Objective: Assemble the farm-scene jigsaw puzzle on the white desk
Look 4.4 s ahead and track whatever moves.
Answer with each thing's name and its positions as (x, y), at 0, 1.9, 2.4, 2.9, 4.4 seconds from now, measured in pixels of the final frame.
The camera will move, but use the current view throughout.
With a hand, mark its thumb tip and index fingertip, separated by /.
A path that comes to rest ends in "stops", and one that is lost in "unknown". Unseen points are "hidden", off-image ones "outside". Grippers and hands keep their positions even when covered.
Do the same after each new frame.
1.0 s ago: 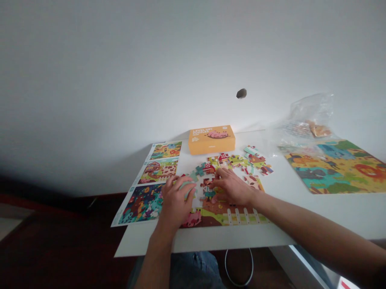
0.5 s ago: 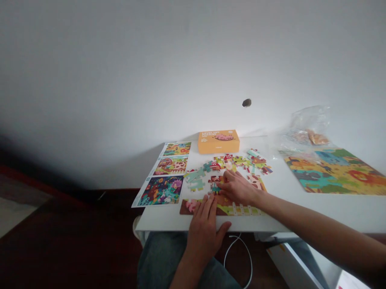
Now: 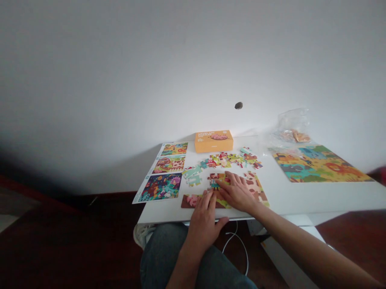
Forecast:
left hand: (225, 217)/(216, 193) (202, 217)/(199, 194) (203, 216)/(200, 194) (191, 182)/(186, 172) (205, 170)/(207, 162)

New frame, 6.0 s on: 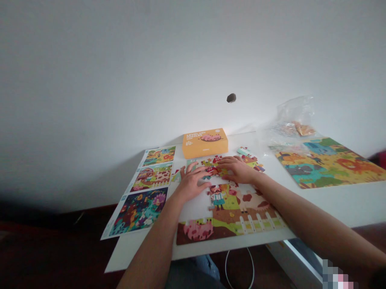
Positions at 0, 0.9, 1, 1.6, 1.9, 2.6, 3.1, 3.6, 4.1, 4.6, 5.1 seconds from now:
green and orange puzzle piece: hidden hidden hidden hidden hidden hidden (232, 171) (231, 168) (215, 176) (204, 196) (204, 198)
left hand: (207, 183)/(210, 176) (199, 178)/(199, 168) (199, 179)/(200, 168) (199, 179)/(200, 169) (198, 179)/(200, 169) (198, 179)/(200, 169) (199, 179)/(200, 170) (198, 180)/(200, 170) (209, 184)/(208, 167) (205, 204)/(205, 189) (206, 209)/(210, 192)
right hand: (224, 176)/(216, 167) (248, 160)/(246, 157) (245, 161)/(242, 158) (239, 160)/(246, 151) (245, 154)/(247, 154) (239, 157)/(240, 155) (239, 159)/(240, 154) (234, 163)/(232, 161) (223, 170)/(222, 175) (220, 178)/(220, 181) (220, 178)/(219, 180)

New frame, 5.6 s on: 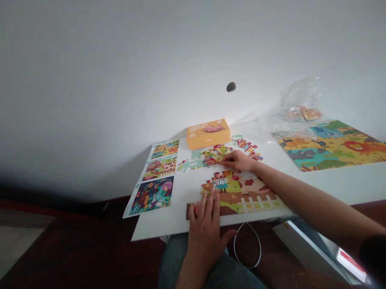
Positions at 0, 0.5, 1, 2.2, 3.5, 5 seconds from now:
red barn puzzle piece: (209, 161) (209, 161) (209, 161) (209, 161) (198, 157) hidden
left hand: (231, 227)/(218, 196) (211, 218)/(216, 195) (210, 219)/(218, 192) (233, 224)/(221, 197) (196, 156)/(195, 154) (214, 168)/(214, 162)
right hand: (223, 165)/(222, 167) (222, 163)/(222, 165) (222, 164)/(222, 166) (239, 138)/(237, 142) (233, 152)/(231, 150) (227, 161)/(218, 151)

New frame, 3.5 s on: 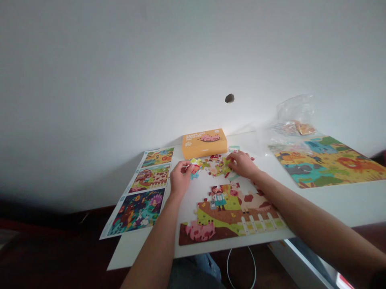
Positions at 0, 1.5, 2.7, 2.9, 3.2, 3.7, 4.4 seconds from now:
green puzzle piece with cream patch: hidden hidden (211, 170) (209, 170) (205, 177) (190, 213) (191, 213)
left hand: (192, 166)/(190, 165) (210, 181)/(210, 173) (207, 177)/(207, 165) (207, 177)/(206, 165) (201, 185)/(201, 172) (185, 225)/(187, 209) (186, 224)/(195, 216)
right hand: (230, 164)/(228, 161) (223, 173)/(215, 162) (219, 167)/(220, 169) (220, 168)/(226, 172) (221, 170)/(226, 174) stops

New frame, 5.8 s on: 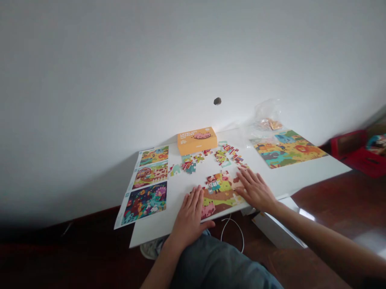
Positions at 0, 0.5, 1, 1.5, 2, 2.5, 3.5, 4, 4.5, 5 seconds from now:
red barn puzzle piece: (187, 165) (187, 165) (187, 165) (187, 165) (187, 165) (187, 165) (191, 168) (195, 183) (191, 177) (195, 166)
left hand: (213, 221)/(204, 190) (204, 207)/(202, 187) (196, 204)/(196, 185) (192, 203)/(193, 186) (212, 202)/(210, 184) (199, 184)/(196, 174) (190, 174)/(191, 162) (194, 193)/(197, 184) (191, 189)/(197, 184) (193, 179)/(195, 172)
right hand: (236, 190)/(235, 174) (238, 187)/(238, 171) (239, 188)/(238, 171) (232, 197)/(232, 179) (233, 191)/(229, 176) (246, 180)/(244, 169) stops

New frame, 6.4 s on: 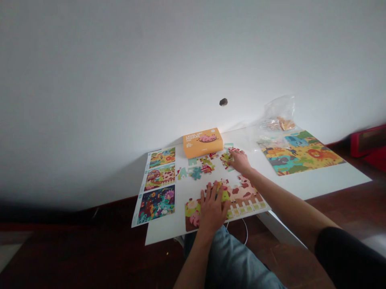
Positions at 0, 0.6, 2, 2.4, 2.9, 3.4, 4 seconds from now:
right hand: (227, 162)/(229, 151) (234, 158)/(232, 154) (219, 173)/(210, 163) (221, 166)/(223, 160) (193, 164)/(189, 158) (208, 178)/(206, 166) (253, 166)/(248, 161)

